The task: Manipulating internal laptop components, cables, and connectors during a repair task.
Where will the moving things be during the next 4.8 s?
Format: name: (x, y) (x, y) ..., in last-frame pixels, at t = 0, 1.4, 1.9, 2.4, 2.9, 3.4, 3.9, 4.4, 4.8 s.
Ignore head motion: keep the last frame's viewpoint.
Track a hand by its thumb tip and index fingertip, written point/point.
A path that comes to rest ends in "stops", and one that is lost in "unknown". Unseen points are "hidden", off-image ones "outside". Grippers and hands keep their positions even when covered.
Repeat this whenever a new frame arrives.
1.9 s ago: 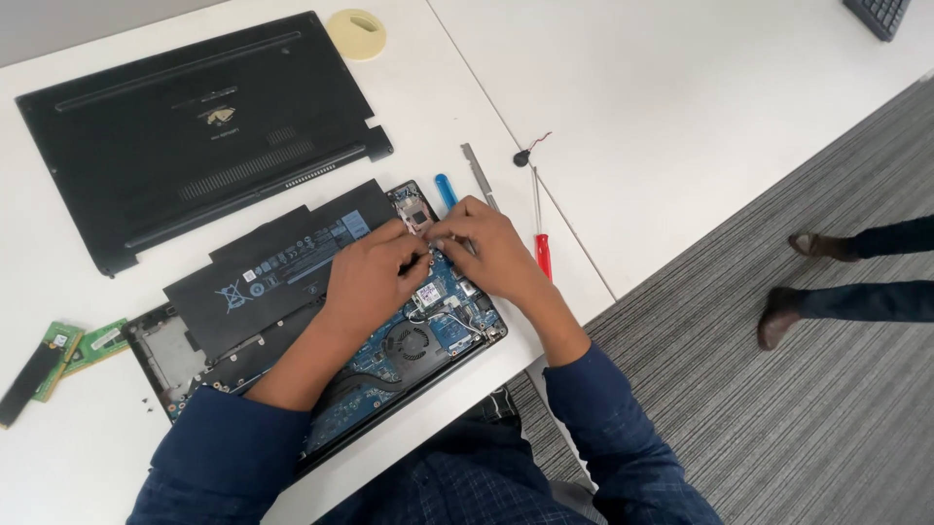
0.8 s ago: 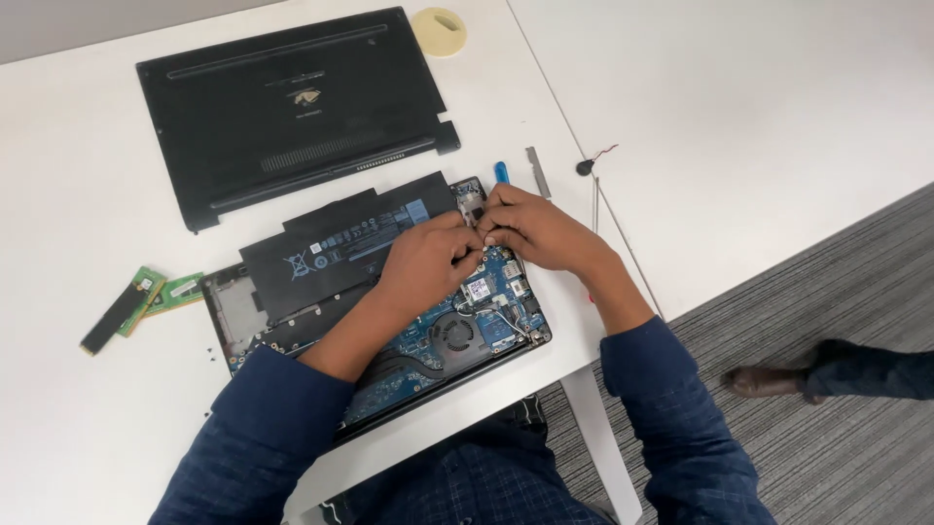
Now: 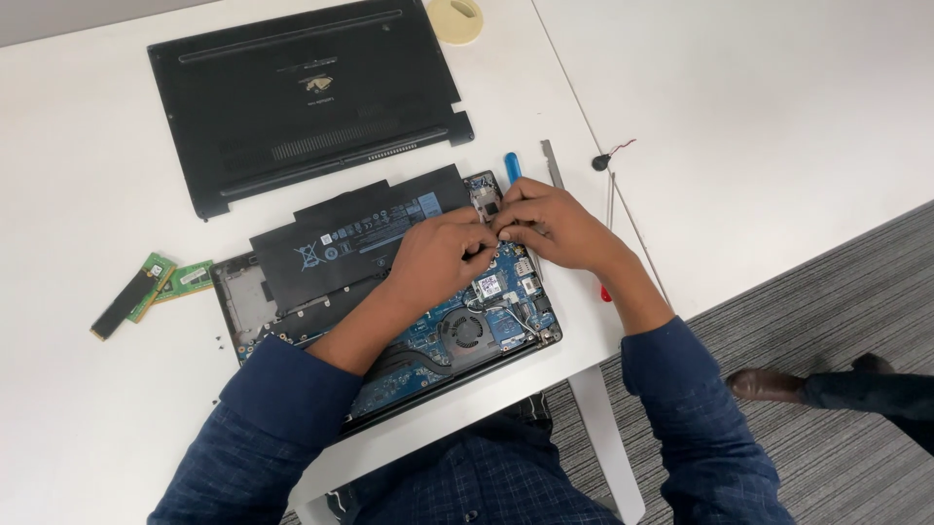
left hand: (491, 256)/(491, 248) (489, 257)/(487, 256) (489, 254)/(485, 254) (484, 265)/(488, 228) (490, 216)/(498, 201) (501, 238)/(487, 240) (501, 235)/(500, 232) (509, 240)/(481, 237) (490, 237)/(476, 234)
right hand: (502, 244)/(497, 238) (508, 260)/(510, 247) (520, 254)/(520, 246) (518, 264)/(523, 247) (521, 260)/(523, 245) (532, 239)/(531, 229) (530, 239)/(529, 231) (528, 233)/(527, 226) (531, 231)/(531, 224)

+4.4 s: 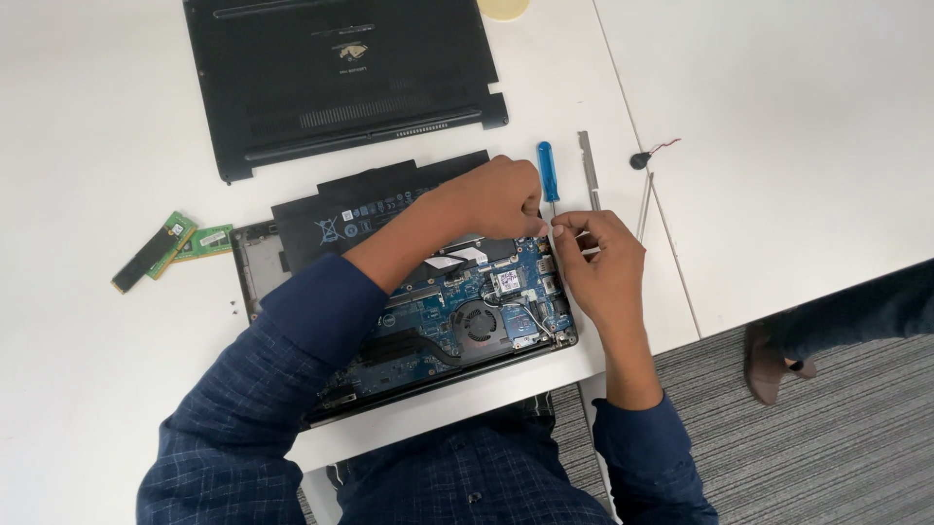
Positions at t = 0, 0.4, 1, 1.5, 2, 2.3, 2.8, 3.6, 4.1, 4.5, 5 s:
left hand: (538, 234)/(510, 229) (517, 230)/(503, 224) (529, 206)/(517, 221) (534, 217)/(532, 192) (534, 219)/(524, 204) (528, 222)/(522, 214) (531, 226)/(517, 218) (533, 230)/(516, 219) (523, 227)/(520, 220) stops
right hand: (558, 228)/(558, 221) (562, 226)/(562, 219) (549, 238)/(545, 223) (552, 214)/(546, 190) (541, 215)/(540, 206) stops

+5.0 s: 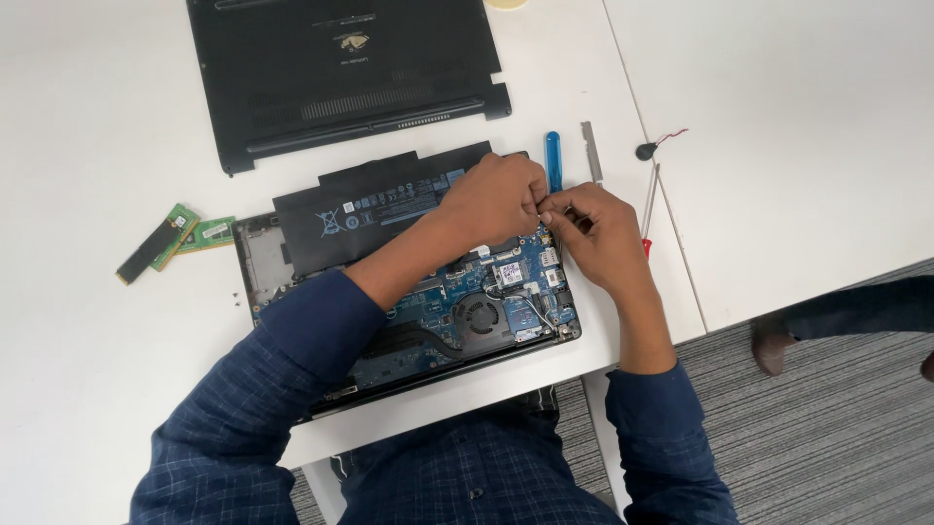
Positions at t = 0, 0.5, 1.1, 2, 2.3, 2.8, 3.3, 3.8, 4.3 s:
left hand: (531, 226)/(532, 213) (527, 217)/(534, 210) (522, 219)/(531, 217) (521, 214)/(521, 219) (521, 218)/(519, 223) (519, 219)/(520, 227) (519, 226)/(518, 229) (524, 222)/(513, 224) (521, 218)/(506, 224)
right hand: (544, 216)/(545, 207) (552, 234)/(548, 227) (548, 238)/(544, 230) (547, 231)/(547, 225) (547, 226)/(545, 223) (549, 228)/(545, 225) (546, 235)/(543, 229) (540, 237)/(541, 227) (554, 232)/(546, 225)

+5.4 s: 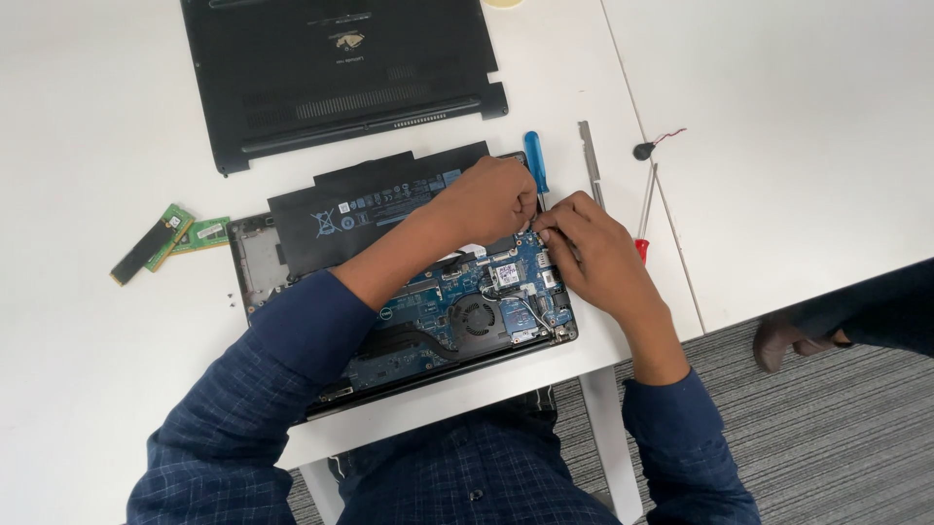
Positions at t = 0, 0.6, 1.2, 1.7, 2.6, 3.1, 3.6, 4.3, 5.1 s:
left hand: (515, 222)/(515, 227) (515, 220)/(509, 222) (509, 218)/(511, 225) (515, 215)/(521, 221) (520, 218)/(513, 211) (520, 221)/(514, 204) (515, 219)/(505, 232) (511, 219)/(497, 230) (525, 225)/(507, 237)
right hand: (545, 233)/(540, 227) (536, 229)/(537, 223) (545, 230)/(544, 224) (558, 220)/(558, 218) (560, 218)/(558, 215) (557, 216)/(558, 215) (551, 221)/(548, 215) (545, 223)/(548, 223) (535, 229)/(547, 229)

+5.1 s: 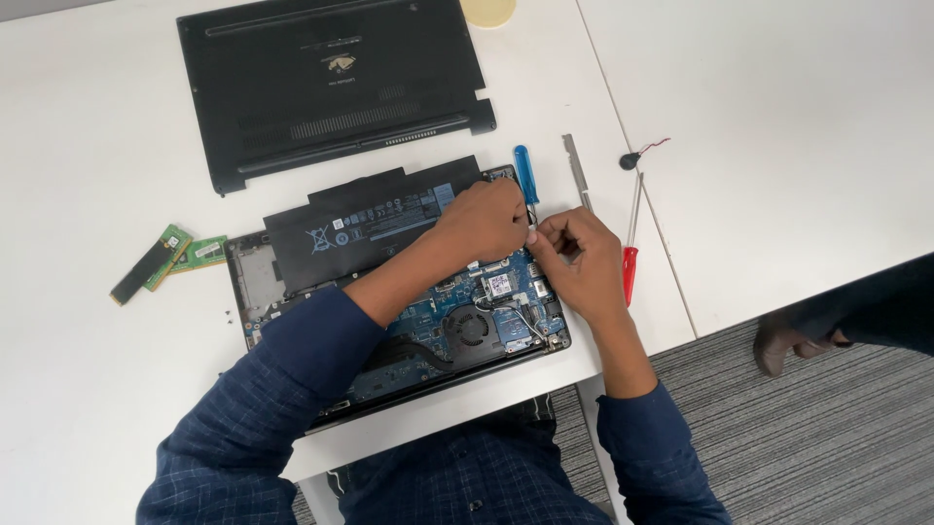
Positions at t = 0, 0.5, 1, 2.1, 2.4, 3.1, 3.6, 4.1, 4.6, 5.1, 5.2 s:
left hand: (519, 232)/(501, 244) (519, 225)/(510, 236) (525, 231)/(515, 229) (528, 231)/(517, 238) (533, 233)/(515, 240) (521, 230)/(514, 238) (482, 297)/(491, 242) (480, 385)/(458, 314) (490, 380)/(454, 312) stops
right hand: (528, 236)/(540, 235) (537, 236)/(543, 236) (541, 238)/(546, 237) (541, 233)/(544, 235) (541, 232)/(546, 234) (545, 229)/(548, 229) (562, 236)/(559, 225) (544, 251)/(543, 230) stops

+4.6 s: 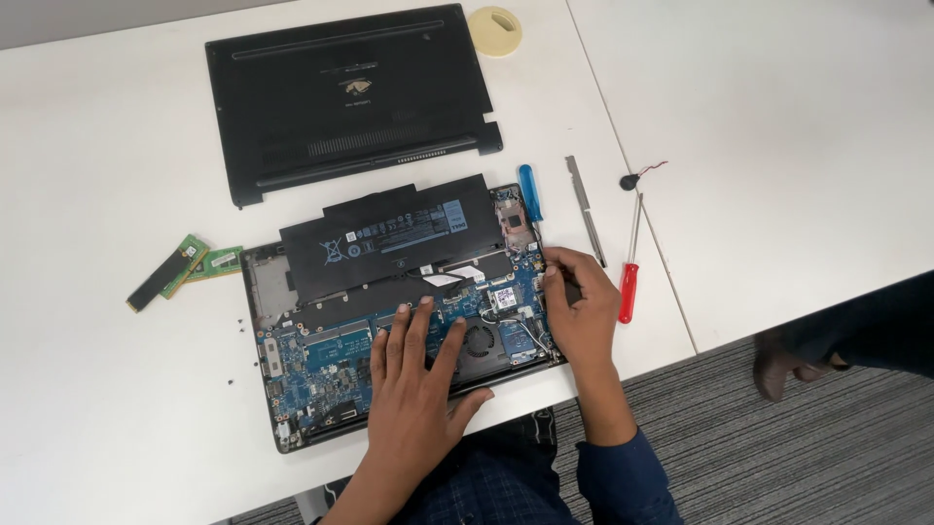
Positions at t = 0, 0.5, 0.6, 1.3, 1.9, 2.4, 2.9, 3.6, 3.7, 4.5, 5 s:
black coin cell battery with wires: (629, 182) (629, 182) (629, 182) (630, 188) (593, 222) (592, 199) (590, 202) (582, 204) stops
left hand: (494, 394)/(460, 326) (496, 397)/(462, 330) (496, 396)/(462, 329) (494, 401)/(462, 332) (472, 385)/(460, 301) (519, 233)/(520, 203) (523, 233)/(528, 223) (521, 226)/(521, 236) (524, 226)/(520, 237) (524, 231)/(522, 227) (522, 226)/(523, 223)
right hand: (552, 268)/(548, 250) (553, 270)/(548, 253) (553, 270)/(549, 253) (626, 177)/(652, 198) (597, 198)/(596, 190) (581, 207)/(563, 207) (580, 199)/(565, 209) (554, 211)/(541, 206) (553, 213)/(541, 208) (543, 213)/(536, 207) (542, 216)/(537, 208)

